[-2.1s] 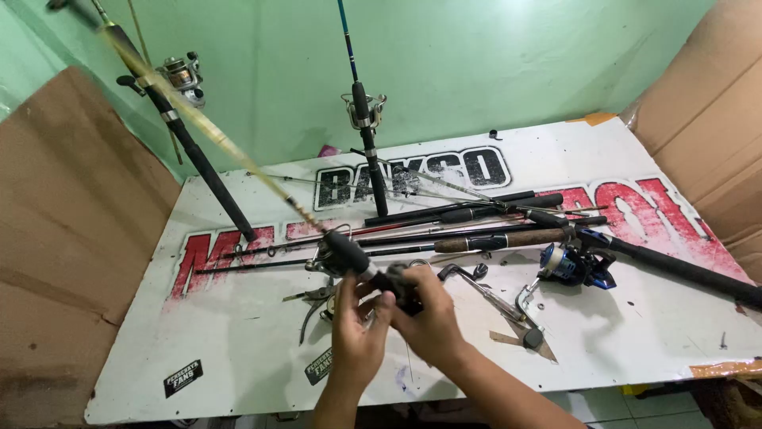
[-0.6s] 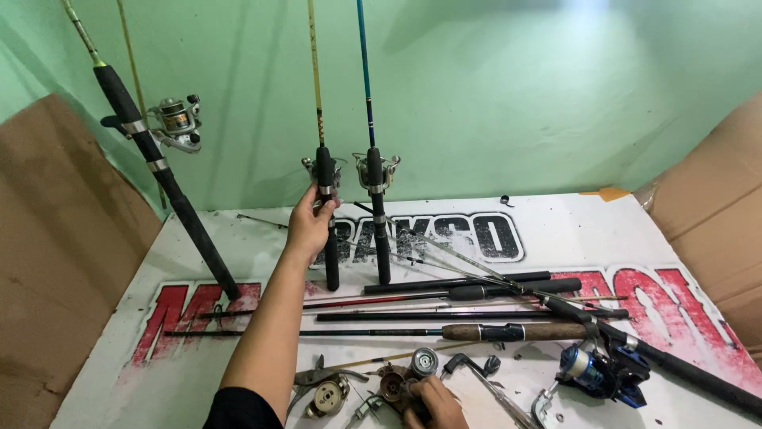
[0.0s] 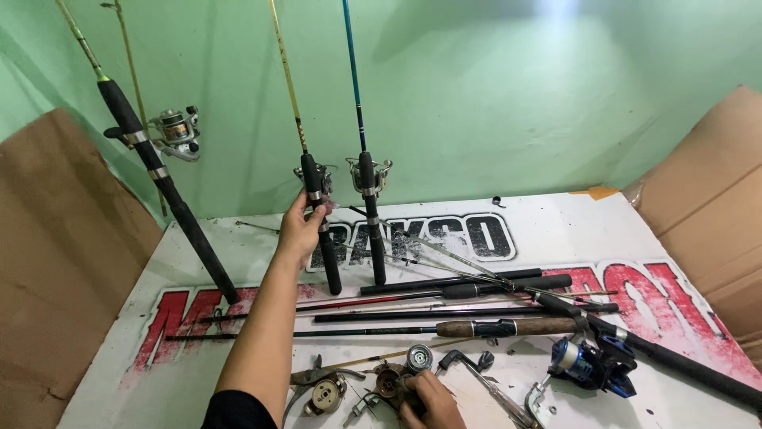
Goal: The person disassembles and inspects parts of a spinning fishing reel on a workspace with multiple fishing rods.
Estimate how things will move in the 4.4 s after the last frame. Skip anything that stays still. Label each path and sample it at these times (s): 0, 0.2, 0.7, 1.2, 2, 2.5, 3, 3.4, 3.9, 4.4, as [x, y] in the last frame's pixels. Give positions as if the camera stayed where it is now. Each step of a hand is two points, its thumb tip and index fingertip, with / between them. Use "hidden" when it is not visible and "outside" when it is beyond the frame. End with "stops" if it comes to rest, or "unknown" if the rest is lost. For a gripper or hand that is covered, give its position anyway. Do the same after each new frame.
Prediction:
blue fishing rod with black grip and silver spinning reel: [367, 168] [367, 168] [367, 168] [363, 157] [319, 335] [320, 354] [327, 363] [323, 382] [320, 369] [315, 390]
left hand: [325, 208]/[320, 185] [328, 211]/[312, 186] [384, 218]/[357, 188] [389, 199]/[383, 186] [356, 352]/[357, 368] [358, 370]/[355, 378] [364, 374]/[357, 380] [370, 377]/[345, 339] [366, 382]/[360, 323] [365, 406]/[361, 341]
right hand: [404, 406]/[407, 384] [406, 404]/[408, 383] [407, 410]/[411, 385] [407, 407]/[413, 390] [416, 413]/[423, 393] [448, 387]/[453, 360] [433, 386]/[429, 328] [403, 406]/[426, 341] [408, 417]/[422, 347] outside/[418, 353]

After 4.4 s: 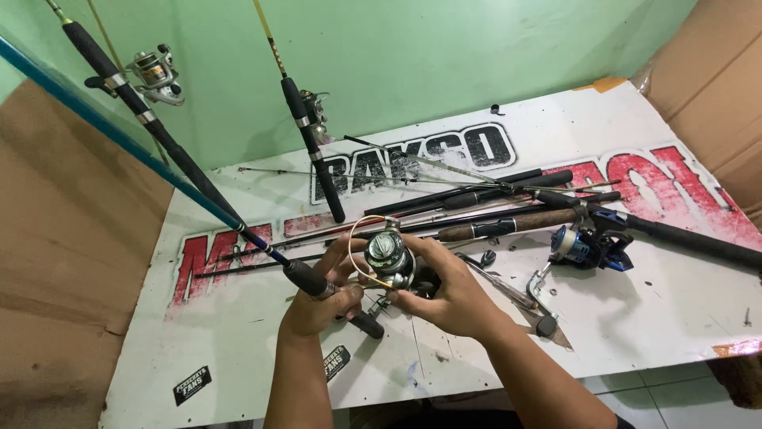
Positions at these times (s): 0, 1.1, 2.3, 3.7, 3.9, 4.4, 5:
blue fishing rod with black grip and silver spinning reel: [306, 278] [307, 261] [302, 268] [326, 260] [316, 268] [319, 268] [309, 265]
left hand: [358, 292]/[344, 234] [347, 263]/[342, 234] [345, 271]/[339, 254] [352, 268]/[354, 258] [351, 270]/[351, 262] [351, 268]/[352, 263] [346, 266]/[347, 260]
right hand: [394, 299]/[396, 236] [404, 251]/[397, 238] [408, 261]/[404, 237] [403, 296]/[408, 305] [406, 261]/[430, 226] [405, 262]/[409, 242] [379, 270]/[402, 219]

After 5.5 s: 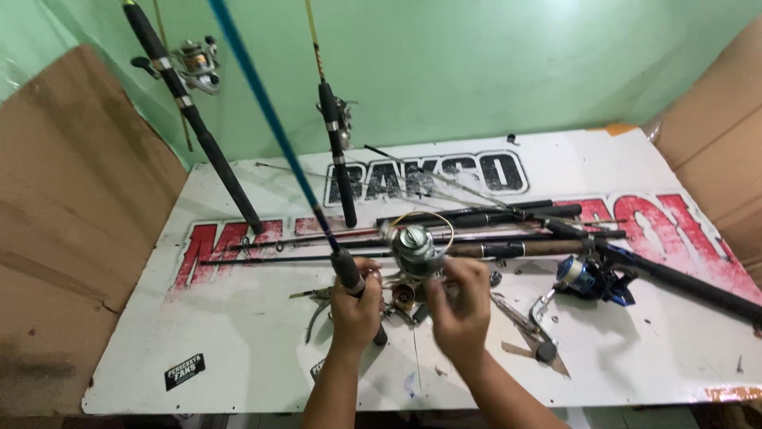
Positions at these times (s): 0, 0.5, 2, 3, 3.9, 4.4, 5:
blue fishing rod with black grip and silver spinning reel: [346, 271] [339, 273] [328, 269] [376, 277] [411, 270] [416, 268] [409, 275]
left hand: [375, 276]/[376, 269] [373, 278]/[372, 272] [365, 273]/[365, 268] [392, 288]/[381, 274] [403, 300]/[397, 283] [429, 338]/[400, 296] [419, 345]/[391, 303]
right hand: [433, 280]/[445, 260] [426, 277]/[444, 242] [426, 299]/[434, 296] [429, 351]/[422, 294] [433, 316]/[434, 302] [441, 299]/[433, 283] [433, 307]/[434, 282]

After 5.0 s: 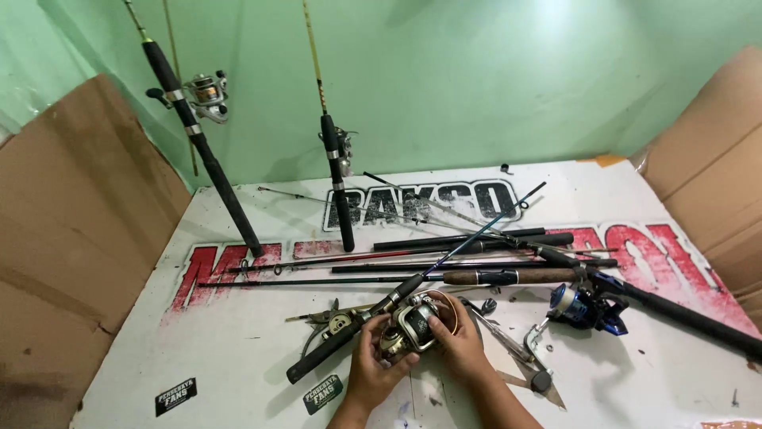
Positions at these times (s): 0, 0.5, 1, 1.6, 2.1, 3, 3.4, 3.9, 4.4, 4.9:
blue fishing rod with black grip and silver spinning reel: [407, 287] [402, 284] [410, 279] [419, 279] [413, 277] [419, 272] [424, 273] [425, 269] [418, 262] [419, 255]
left hand: [416, 355]/[390, 315] [399, 352]/[395, 313] [383, 352]/[390, 311] [404, 326]/[403, 312] [373, 314]/[376, 290] [379, 315]/[380, 291] [373, 310]/[387, 290] [393, 321]/[394, 293] [396, 321]/[400, 297] [398, 324]/[400, 297]
right hand: [431, 319]/[431, 295] [445, 304]/[434, 293] [435, 308]/[414, 304] [445, 298]/[426, 294] [421, 326]/[420, 302] [425, 330]/[425, 301] [427, 324]/[429, 299] [432, 322]/[436, 304] [438, 319]/[435, 306] [442, 317]/[435, 302]

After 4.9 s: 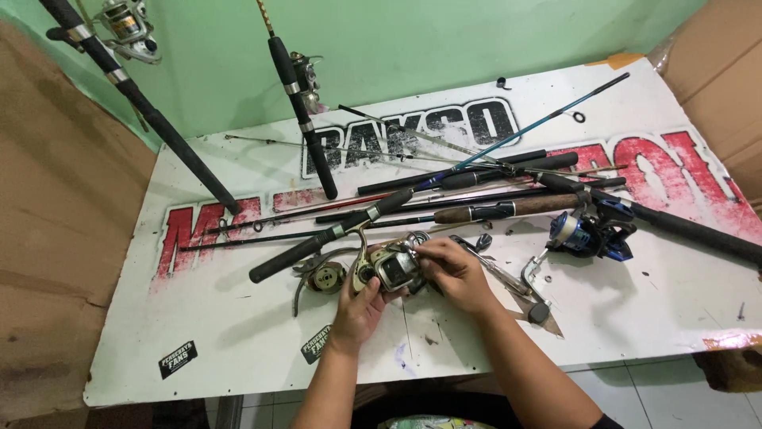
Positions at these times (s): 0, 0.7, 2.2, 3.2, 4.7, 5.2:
blue fishing rod with black grip and silver spinning reel: [394, 200] [389, 209] [382, 200] [370, 207] [365, 210] [360, 213]
left hand: [375, 278]/[377, 248] [384, 294]/[384, 264] [364, 262]/[373, 247] [360, 264]/[377, 249] [359, 260]/[366, 250] [356, 258]/[367, 248]
right hand: [424, 265]/[416, 250] [423, 265]/[415, 258] [410, 272]/[402, 257] [407, 278]/[408, 272] [400, 259]/[402, 255] [401, 264]/[400, 253]

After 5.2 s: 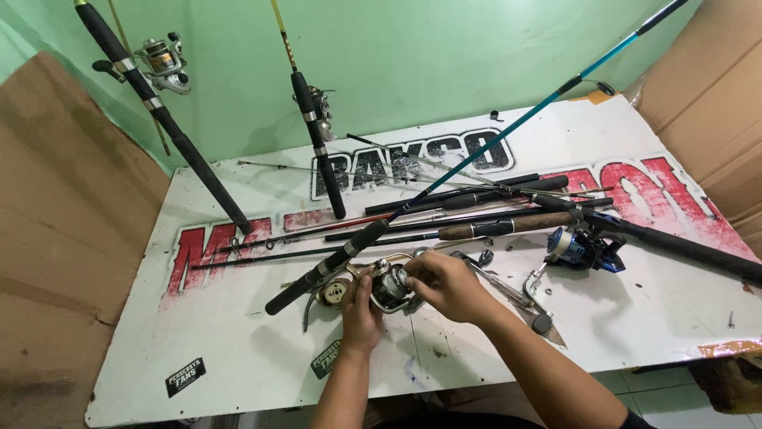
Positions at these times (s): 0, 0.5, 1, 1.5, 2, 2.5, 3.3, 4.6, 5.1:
blue fishing rod with black grip and silver spinning reel: [369, 235] [373, 233] [382, 231] [382, 230] [391, 233] [384, 231] [382, 231] [375, 231] [374, 229]
left hand: [363, 279]/[374, 270] [363, 277]/[375, 269] [370, 281]/[379, 272] [376, 285]/[379, 277] [381, 286]/[382, 279] [373, 279]/[381, 275] [372, 284]/[377, 276] stops

